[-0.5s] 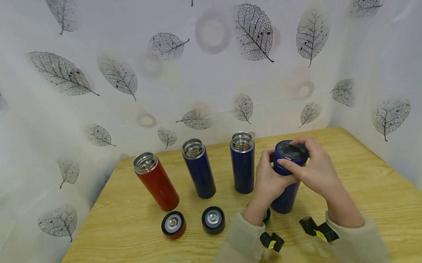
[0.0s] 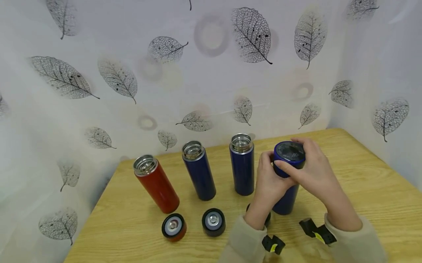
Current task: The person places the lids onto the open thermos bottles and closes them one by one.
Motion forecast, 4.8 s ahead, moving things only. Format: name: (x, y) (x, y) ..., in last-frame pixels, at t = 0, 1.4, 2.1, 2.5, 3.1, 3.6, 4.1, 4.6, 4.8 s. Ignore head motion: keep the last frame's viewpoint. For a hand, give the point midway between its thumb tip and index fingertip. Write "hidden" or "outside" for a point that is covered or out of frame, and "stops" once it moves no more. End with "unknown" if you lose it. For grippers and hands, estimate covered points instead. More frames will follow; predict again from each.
large blue thermos bottle: (284, 194) (281, 169) (278, 171) stops
large blue thermos lid: (289, 156) (287, 137) stops
small blue thermos lid: (266, 218) (266, 218) (266, 218) (266, 218) (266, 218) (266, 218) (266, 218) (251, 221) (250, 220)
left hand: (291, 163) (280, 162) (259, 154) (241, 157) (236, 162) (233, 166) (234, 170) stops
right hand: (285, 151) (291, 139) (296, 142) (281, 145) (258, 165) (248, 190) (246, 212) (251, 224) (250, 224)

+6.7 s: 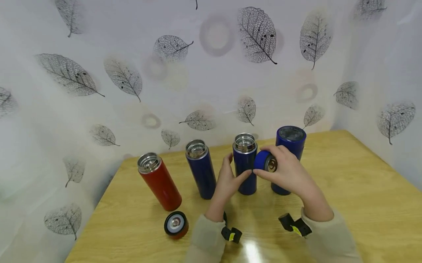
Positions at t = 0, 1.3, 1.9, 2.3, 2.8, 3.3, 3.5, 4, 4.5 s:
slim blue thermos bottle: (245, 164) (245, 175) (246, 176) (246, 180) (246, 184) stops
small blue thermos lid: (266, 162) (271, 147) (260, 147) (253, 150) (247, 154) (246, 151) stops
right hand: (258, 161) (272, 144) (266, 152) (258, 156) (251, 159) (250, 156) (249, 156) (248, 154) (245, 154)

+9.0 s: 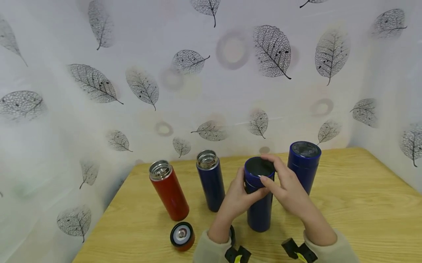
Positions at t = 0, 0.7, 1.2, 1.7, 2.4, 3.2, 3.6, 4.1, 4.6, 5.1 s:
right hand: (261, 166) (259, 166) (256, 171) (260, 168) (255, 166) (254, 166) (250, 167) (254, 167) (248, 170) (253, 168)

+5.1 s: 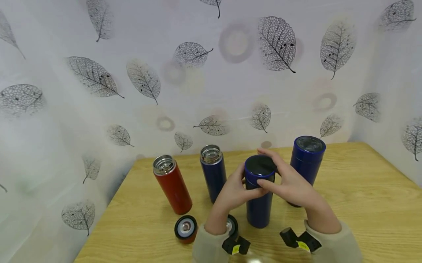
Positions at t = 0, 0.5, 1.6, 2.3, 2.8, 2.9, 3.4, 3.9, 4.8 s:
slim blue thermos bottle: (259, 202) (260, 202) (259, 202) (261, 204) (261, 199) (259, 196) (259, 188) (258, 181) (257, 179)
small blue thermos lid: (260, 169) (260, 168) (259, 169) (259, 171) (258, 166) (257, 164) (257, 157) (258, 151) (258, 150)
left hand: (262, 174) (263, 179) (262, 178) (262, 177) (259, 175) (258, 173) (255, 169) stops
right hand: (258, 164) (255, 166) (255, 166) (255, 170) (255, 167) (256, 166) (260, 161) (262, 156) (267, 153)

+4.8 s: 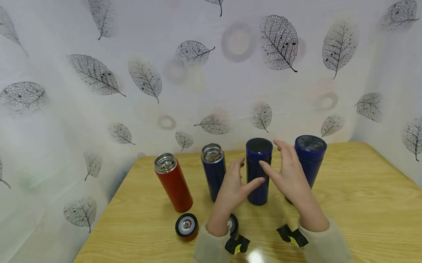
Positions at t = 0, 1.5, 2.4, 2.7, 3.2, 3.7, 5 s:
slim blue thermos bottle: (214, 173) (214, 173) (214, 173) (214, 173) (214, 173) (216, 174) (241, 200)
small blue thermos lid: (232, 224) (232, 224) (232, 224) (225, 230) (225, 232) (242, 208) (268, 175)
left hand: (254, 166) (206, 172) (204, 171) (205, 168) (207, 162) (212, 158) (241, 184)
right hand: (268, 152) (232, 176) (215, 225) (216, 232) (223, 234) (236, 208) (258, 171)

